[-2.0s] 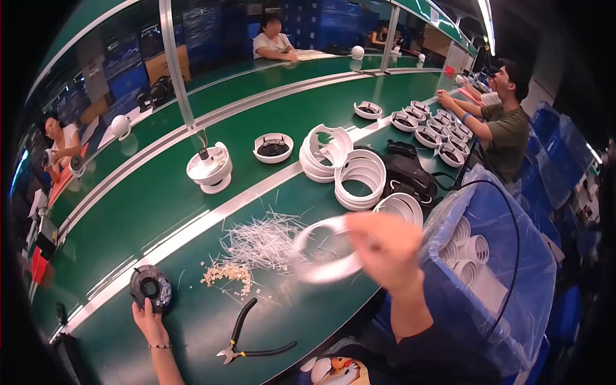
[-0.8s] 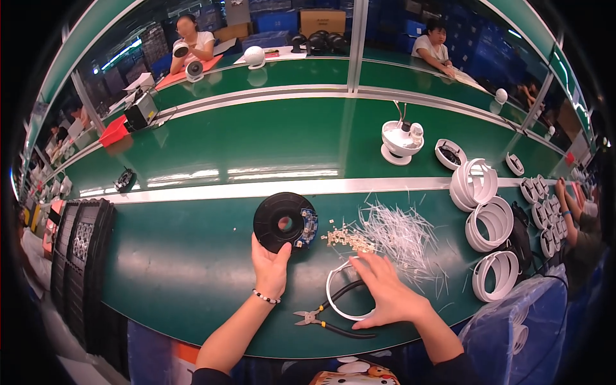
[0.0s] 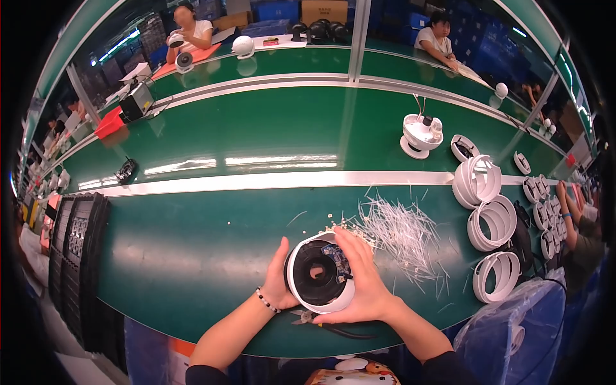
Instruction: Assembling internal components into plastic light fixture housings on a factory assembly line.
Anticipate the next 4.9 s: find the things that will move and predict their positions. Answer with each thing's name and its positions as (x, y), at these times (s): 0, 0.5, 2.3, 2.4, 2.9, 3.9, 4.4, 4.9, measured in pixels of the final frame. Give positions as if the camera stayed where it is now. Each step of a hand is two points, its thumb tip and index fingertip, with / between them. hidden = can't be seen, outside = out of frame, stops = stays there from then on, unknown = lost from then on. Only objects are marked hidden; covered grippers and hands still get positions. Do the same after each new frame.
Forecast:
white plastic housing ring: (321, 273) (315, 271) (310, 277) (310, 278) (309, 284) (337, 297) (331, 286) (328, 287)
black disc with circuit board: (319, 272) (315, 270) (312, 281) (312, 282) (311, 287) (335, 294) (331, 283) (328, 283)
left hand: (281, 235)/(327, 241) (283, 239)/(325, 243) (282, 239)/(319, 245) (283, 240)/(320, 247) (284, 245)/(322, 255) (322, 277)/(331, 261) (321, 273)/(319, 261) (321, 281)/(317, 264)
right hand: (319, 317)/(338, 234) (313, 312)/(330, 241) (344, 276)/(339, 262) (346, 276)/(340, 263) (345, 279)/(339, 266) (341, 260)/(349, 268) (335, 268)/(347, 262) (332, 278)/(344, 264)

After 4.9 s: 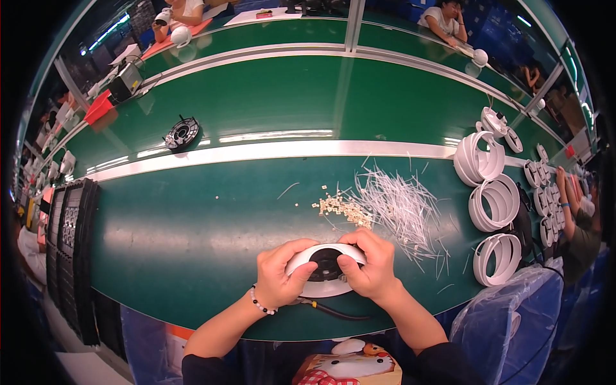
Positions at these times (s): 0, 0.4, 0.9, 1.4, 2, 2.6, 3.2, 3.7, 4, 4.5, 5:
white plastic housing ring: (325, 270) (323, 196) (325, 112) (482, 121) stops
black disc with circuit board: (325, 266) (323, 196) (325, 112) (482, 122) stops
white plastic housing ring: (497, 259) (497, 259) (497, 259) (497, 259) (501, 260) (527, 231) (392, 210) (401, 200) (395, 203) (400, 204) (395, 199)
black disc with circuit board: (182, 135) (182, 135) (182, 135) (182, 135) (182, 135) (182, 135) (182, 135) (260, 126) (279, 125) (284, 121) (353, 191)
left hand: (319, 262)/(314, 244) (279, 166)/(297, 175) (293, 105)/(293, 110) (479, 209)/(473, 193) (497, 240)/(478, 239) (494, 212)/(500, 195) unknown
right hand: (330, 259)/(343, 243) (345, 247)/(365, 208) (325, 264)/(332, 252) (306, 280)/(309, 270) (308, 264)/(318, 265) (320, 268)/(316, 250) (346, 249)/(402, 176) (357, 234)/(418, 172) (352, 236)/(416, 175) (354, 233)/(422, 176) (370, 213)/(406, 180)

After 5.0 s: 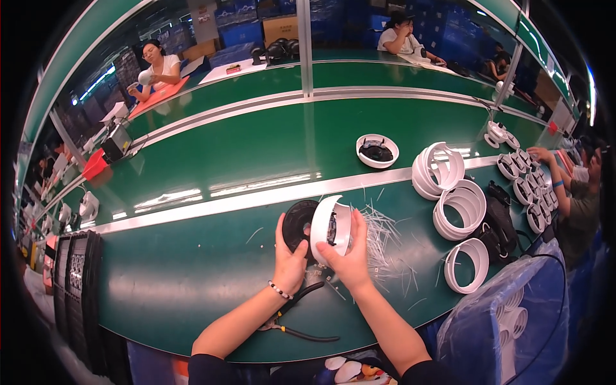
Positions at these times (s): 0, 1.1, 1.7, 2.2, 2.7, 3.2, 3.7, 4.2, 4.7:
white plastic housing ring: (330, 229) (288, 250) (284, 249) (276, 229) (268, 201) (226, 190) (236, 169) (254, 160) (254, 160)
black disc with circuit board: (306, 228) (289, 251) (285, 251) (278, 233) (269, 204) (227, 191) (237, 170) (254, 165) (254, 165)
thin white cable tie offcut: (254, 234) (254, 234) (254, 234) (254, 234) (254, 234) (254, 234) (254, 234) (254, 234) (257, 246)
left hand: (308, 241)/(288, 213) (263, 221)/(313, 224) (280, 241)/(310, 226) (264, 216)/(290, 210) (243, 203)/(257, 197) (209, 195)/(201, 197) (230, 171)/(214, 175) (255, 242)/(246, 237) (257, 251)/(255, 251)
right hand: (316, 244)/(354, 210) (293, 289)/(318, 220) (293, 292)/(313, 222) (291, 279)/(295, 241) (303, 268)/(302, 239) unknown

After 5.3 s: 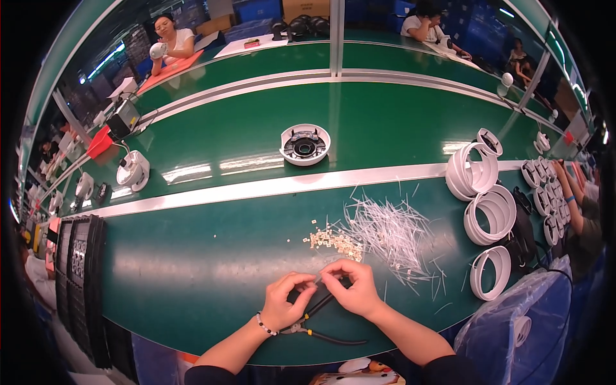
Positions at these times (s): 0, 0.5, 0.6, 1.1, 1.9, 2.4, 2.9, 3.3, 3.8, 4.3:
thin white cable tie offcut: (319, 279) (334, 273) (335, 269) (328, 273) (328, 275) (325, 270) (324, 274) (323, 274) (322, 273) (321, 278)
left hand: (312, 288)/(311, 281) (324, 281)/(334, 272) (326, 280)/(336, 271) (321, 286)/(330, 277) (320, 284)/(329, 278) (314, 281)/(321, 273) (309, 277)/(320, 274) (306, 274)/(318, 272) (312, 278)/(319, 271) (313, 281)/(319, 274)
right hand: (324, 276)/(322, 273) (336, 262)/(334, 261) (338, 260)/(335, 260) (332, 268)/(328, 265) (331, 267)/(328, 265) (330, 271)/(328, 266) (329, 274)/(327, 268) (328, 274)/(325, 269) (326, 276)/(322, 274) (322, 282)/(319, 281)

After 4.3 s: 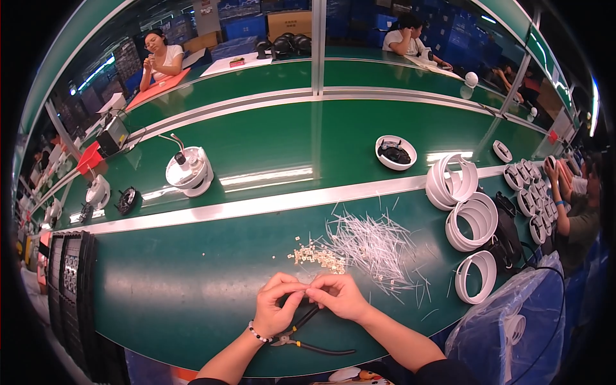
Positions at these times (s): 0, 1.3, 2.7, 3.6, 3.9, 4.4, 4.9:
black and yellow cutting pliers: (297, 337) (297, 337) (297, 337) (300, 329) (281, 335) (334, 282) (336, 245)
thin white cable tie offcut: (306, 290) (304, 289) (304, 289) (319, 280) hidden hidden hidden
left hand: (299, 292)/(305, 286) (298, 290)/(302, 287) (297, 291)/(301, 287) (306, 321)/(302, 306) (282, 310)/(285, 298) (335, 259)/(338, 253) (355, 153)/(356, 152)
right hand: (308, 293)/(305, 292) (313, 292)/(303, 287) (310, 291)/(302, 285) (325, 285)/(324, 267) (292, 346)/(283, 285) (308, 301)/(359, 241) (341, 270)/(353, 240)

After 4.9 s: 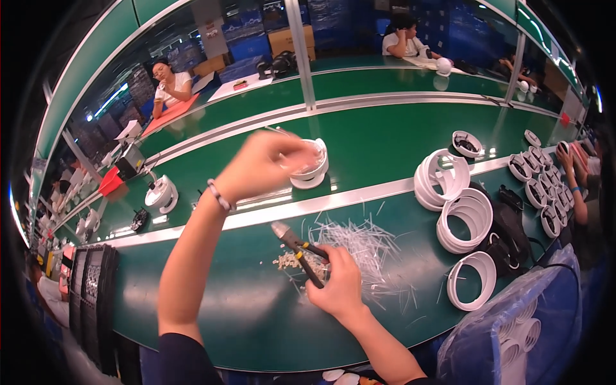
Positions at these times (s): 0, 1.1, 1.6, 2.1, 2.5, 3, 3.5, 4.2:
black and yellow cutting pliers: (301, 250) (325, 230) (333, 229) (327, 235) (353, 225) (354, 231) (284, 280) (254, 333)
white dome fixture with wires: (306, 164) (271, 209) (287, 224) (274, 222) (294, 173) (339, 156) stops
black disc with circuit board: (179, 215) (179, 215) (179, 215) (179, 215) (179, 215) (179, 215) (250, 196) (180, 271)
left hand: (304, 166)/(308, 165) (265, 236)/(266, 209) (282, 248)/(283, 216) (276, 242)/(267, 209) (293, 193)/(299, 178) (329, 153)/(330, 172) (263, 185)/(254, 177) (190, 257)/(194, 249)
right hand: (315, 275)/(323, 246) (336, 253)/(351, 222) (342, 253)/(356, 223) (335, 254)/(342, 236) (342, 245)/(359, 224) (342, 252)/(360, 229) (299, 289)/(297, 265) (282, 337)/(267, 315)

